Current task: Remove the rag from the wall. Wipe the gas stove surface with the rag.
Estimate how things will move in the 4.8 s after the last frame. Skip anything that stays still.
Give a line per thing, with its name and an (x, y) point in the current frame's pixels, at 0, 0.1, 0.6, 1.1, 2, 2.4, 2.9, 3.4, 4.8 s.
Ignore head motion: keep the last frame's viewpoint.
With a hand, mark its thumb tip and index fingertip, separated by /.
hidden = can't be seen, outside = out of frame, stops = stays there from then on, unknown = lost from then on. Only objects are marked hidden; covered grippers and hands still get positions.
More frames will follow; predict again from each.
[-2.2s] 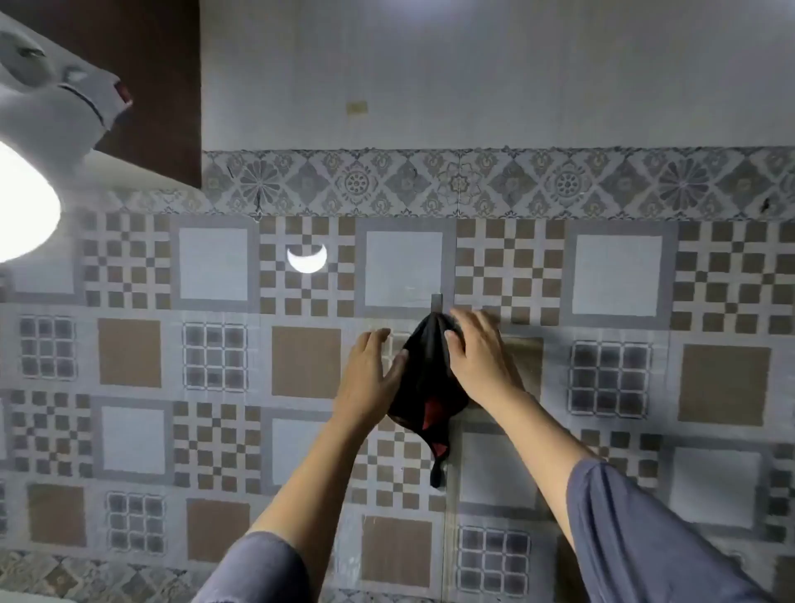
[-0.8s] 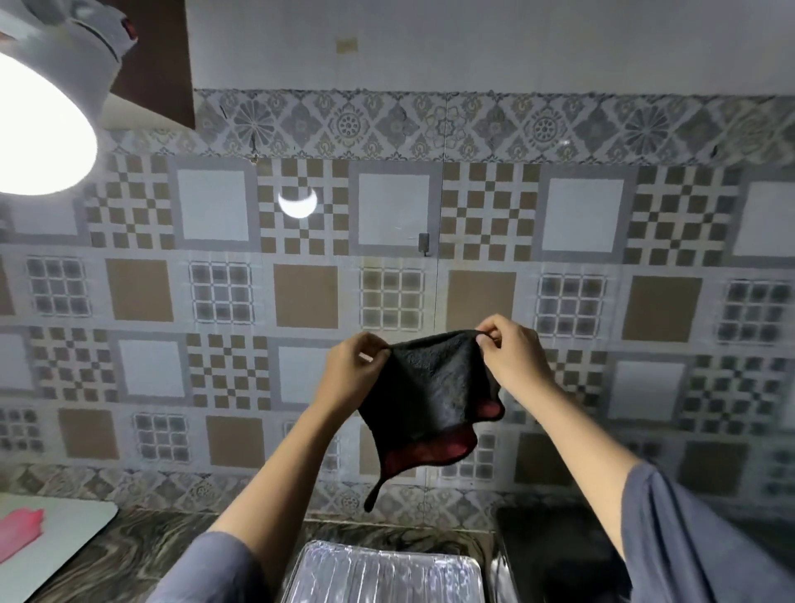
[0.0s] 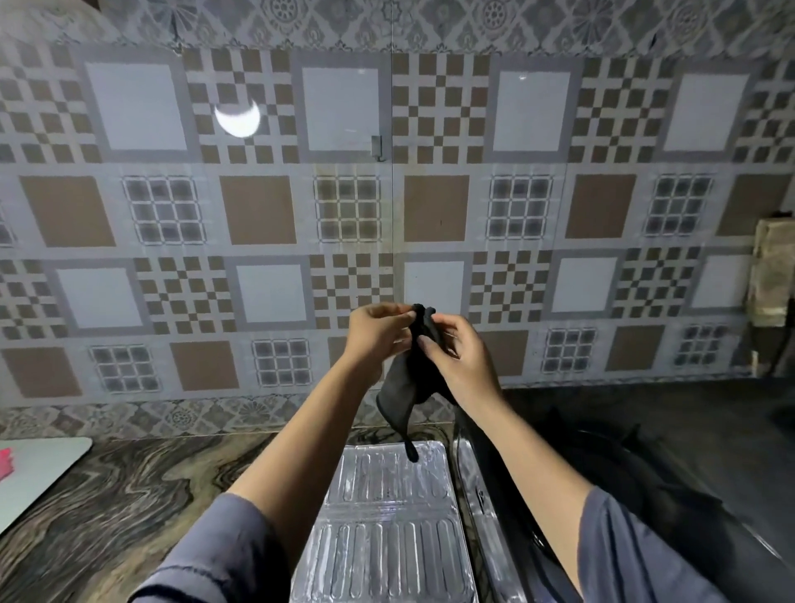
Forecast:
dark gray and red rag: (412, 373) (415, 374) (517, 353) (501, 393) (480, 415) (479, 413) (478, 408) (525, 402) (641, 399)
left hand: (415, 314)/(417, 313) (425, 313)/(426, 312) (480, 324)/(484, 311) (483, 438)/(473, 428) (481, 445)/(473, 422) (474, 433)/(480, 415) (484, 413)/(467, 406) (490, 405)/(467, 399) (596, 390)/(579, 388)
right hand: (418, 339)/(426, 319) (426, 341)/(437, 319) (518, 309)/(522, 295) (504, 383)/(494, 372) (472, 403)/(450, 386) (456, 397)/(442, 390) (470, 401)/(455, 386) (506, 390)/(492, 384) (624, 384)/(607, 371)

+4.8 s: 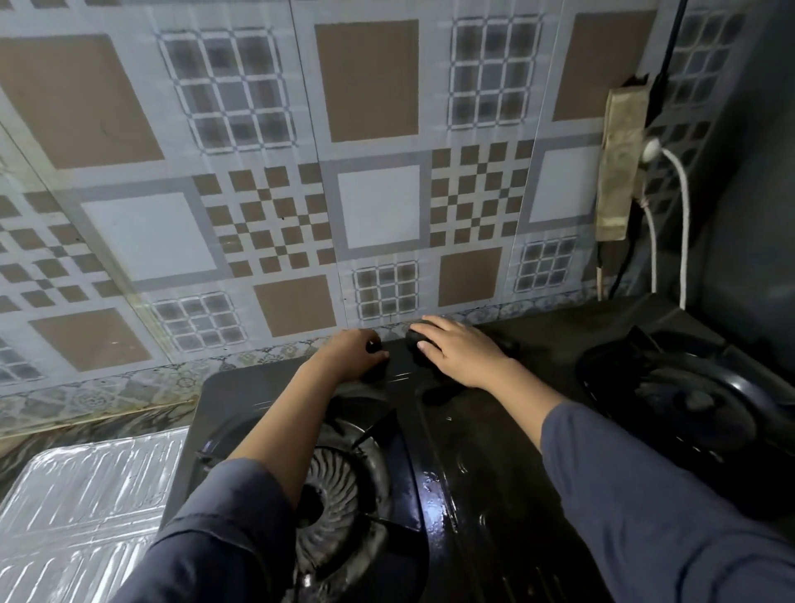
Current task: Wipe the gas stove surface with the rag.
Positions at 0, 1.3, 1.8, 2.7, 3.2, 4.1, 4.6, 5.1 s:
dark gray and red rag: (441, 354) (574, 317) (578, 317) (603, 314) (611, 312) (574, 324) (506, 347) (416, 377)
left hand: (387, 352)/(378, 345) (485, 333)/(472, 326) (486, 333)/(472, 324) (485, 332)/(473, 324) (484, 333)/(472, 324) (441, 351)/(425, 326) (388, 366)/(375, 337) (377, 372)/(368, 341)
right hand: (419, 340)/(412, 321) (566, 321)/(549, 294) (572, 318)/(550, 294) (575, 296)/(566, 286) (621, 318)/(592, 302) (568, 319)/(578, 298) (493, 344)/(509, 309) (413, 387)/(412, 347)

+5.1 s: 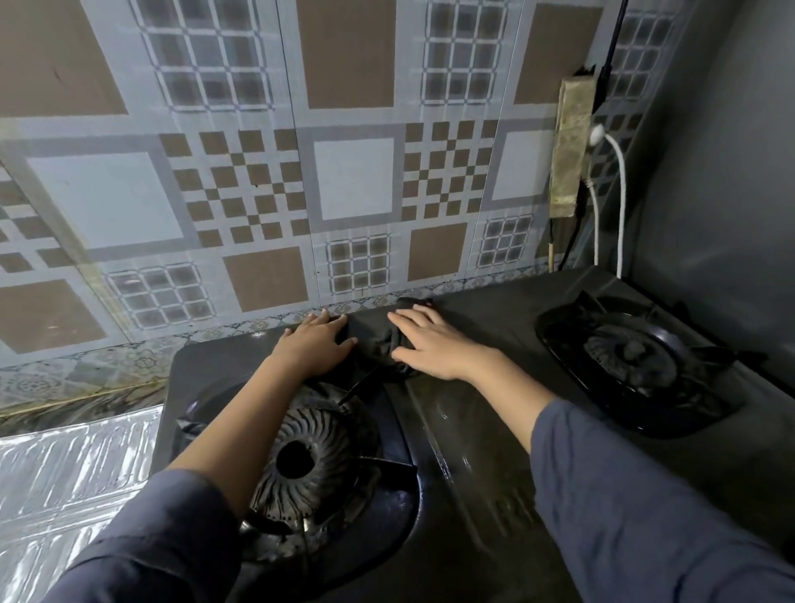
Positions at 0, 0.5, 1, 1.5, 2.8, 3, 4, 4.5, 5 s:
dark gray and red rag: (395, 341) (481, 344) (482, 351) (414, 367) (464, 430) (490, 407) (557, 449) (506, 502) (616, 490)
left hand: (357, 338)/(345, 311) (356, 337)/(350, 315) (354, 338)/(351, 315) (356, 338)/(351, 314) (371, 346)/(369, 323) (378, 347)/(375, 342) (454, 400)/(452, 362) (450, 406)/(451, 368) (465, 413)/(457, 387)
right hand: (393, 348)/(389, 313) (477, 347)/(481, 311) (469, 327)/(505, 318) (400, 367)/(400, 328) (443, 431)/(429, 386) (474, 403)/(463, 364) (548, 431)/(564, 394) (491, 502)/(485, 446) (608, 464)/(613, 426)

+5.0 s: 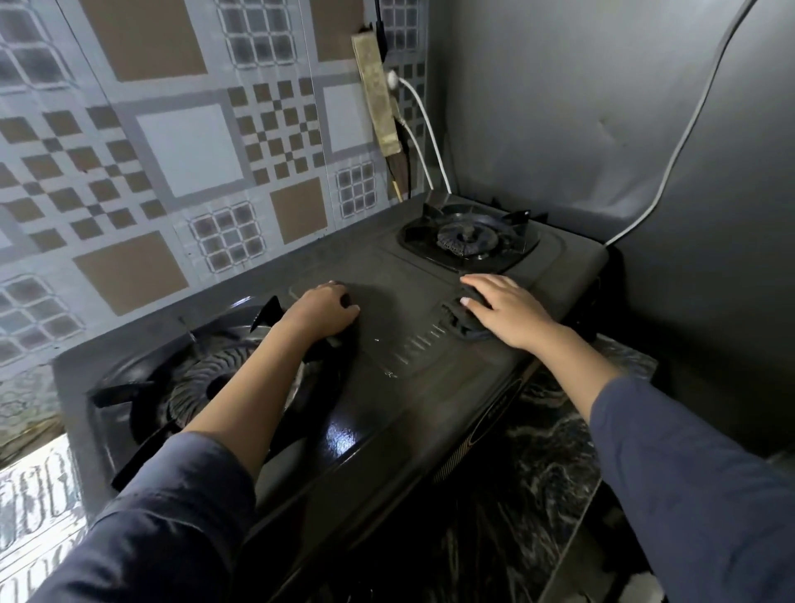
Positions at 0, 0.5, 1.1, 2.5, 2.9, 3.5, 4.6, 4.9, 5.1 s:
dark gray and red rag: (475, 315) (426, 349) (403, 410) (566, 264) (547, 297) (519, 335) (367, 382) (381, 436) (383, 487)
left hand: (358, 306)/(348, 295) (370, 316)/(359, 289) (370, 314)/(358, 294) (424, 306)/(405, 288) (443, 320)/(425, 305) (488, 388)/(441, 349) (323, 592)/outside outside outside
right hand: (463, 296)/(462, 276) (411, 336)/(419, 304) (391, 415)/(367, 387) (573, 253)/(575, 243) (553, 288)/(557, 271) (514, 330)/(501, 299) (356, 388)/(333, 353) (373, 440)/(340, 400) (386, 518)/(320, 450)

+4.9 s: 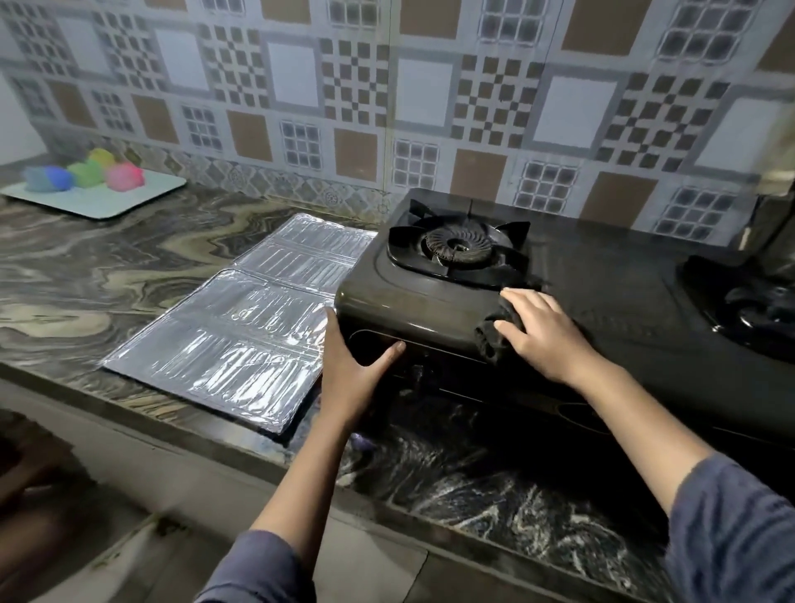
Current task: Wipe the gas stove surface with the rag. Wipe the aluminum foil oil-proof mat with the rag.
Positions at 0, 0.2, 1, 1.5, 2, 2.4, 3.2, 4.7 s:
dark gray and red rag: (502, 329) (474, 334) (366, 277) (355, 308) (398, 321) (461, 343) (479, 350) (346, 271)
left hand: (406, 342)/(337, 299) (397, 345)/(335, 300) (379, 351)/(336, 304) (376, 354)/(338, 306) (375, 355)/(343, 306) (375, 356)/(338, 306) (375, 355)/(337, 305) (249, 257)/(248, 241)
right hand: (494, 320)/(501, 290) (460, 331)/(466, 293) (351, 296)/(354, 255) (351, 320)/(325, 292) (406, 351)/(368, 311) (460, 364)/(437, 312) (471, 358)/(465, 307) (335, 258)/(367, 253)

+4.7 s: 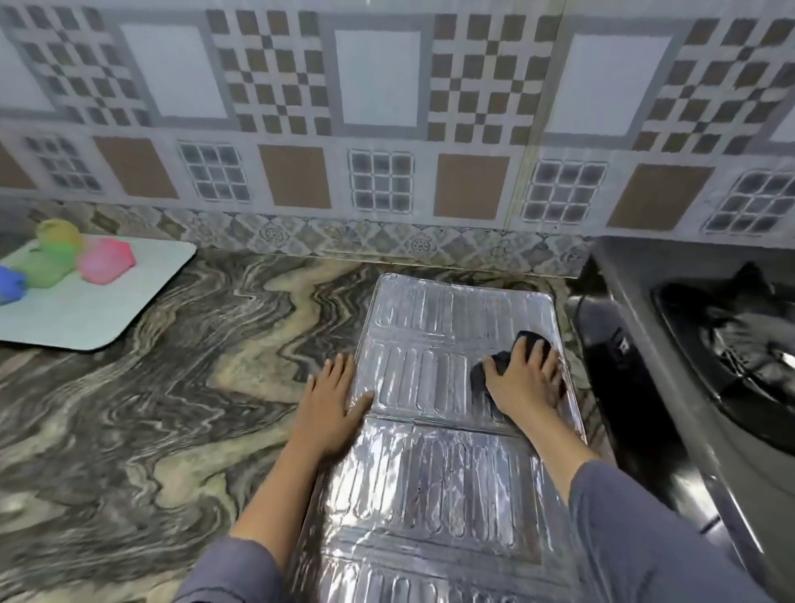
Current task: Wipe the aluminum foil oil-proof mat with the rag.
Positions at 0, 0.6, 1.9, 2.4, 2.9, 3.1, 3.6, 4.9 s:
dark gray and red rag: (507, 370) (475, 318) (488, 357) (498, 358) (452, 309) (403, 305) (421, 332) (411, 370)
left hand: (377, 389)/(350, 351) (369, 388)/(352, 350) (371, 389)/(353, 352) (369, 410)/(350, 371) (364, 407)/(347, 368) (360, 404)/(343, 367) (360, 405)/(338, 369) (356, 437)/(340, 393)
right hand: (489, 356)/(526, 335) (452, 303)/(483, 288) (468, 351)/(481, 331) (480, 350)/(502, 329) (431, 303)/(443, 286) (385, 297)/(391, 281) (407, 334)/(399, 314) (394, 381)/(386, 350)

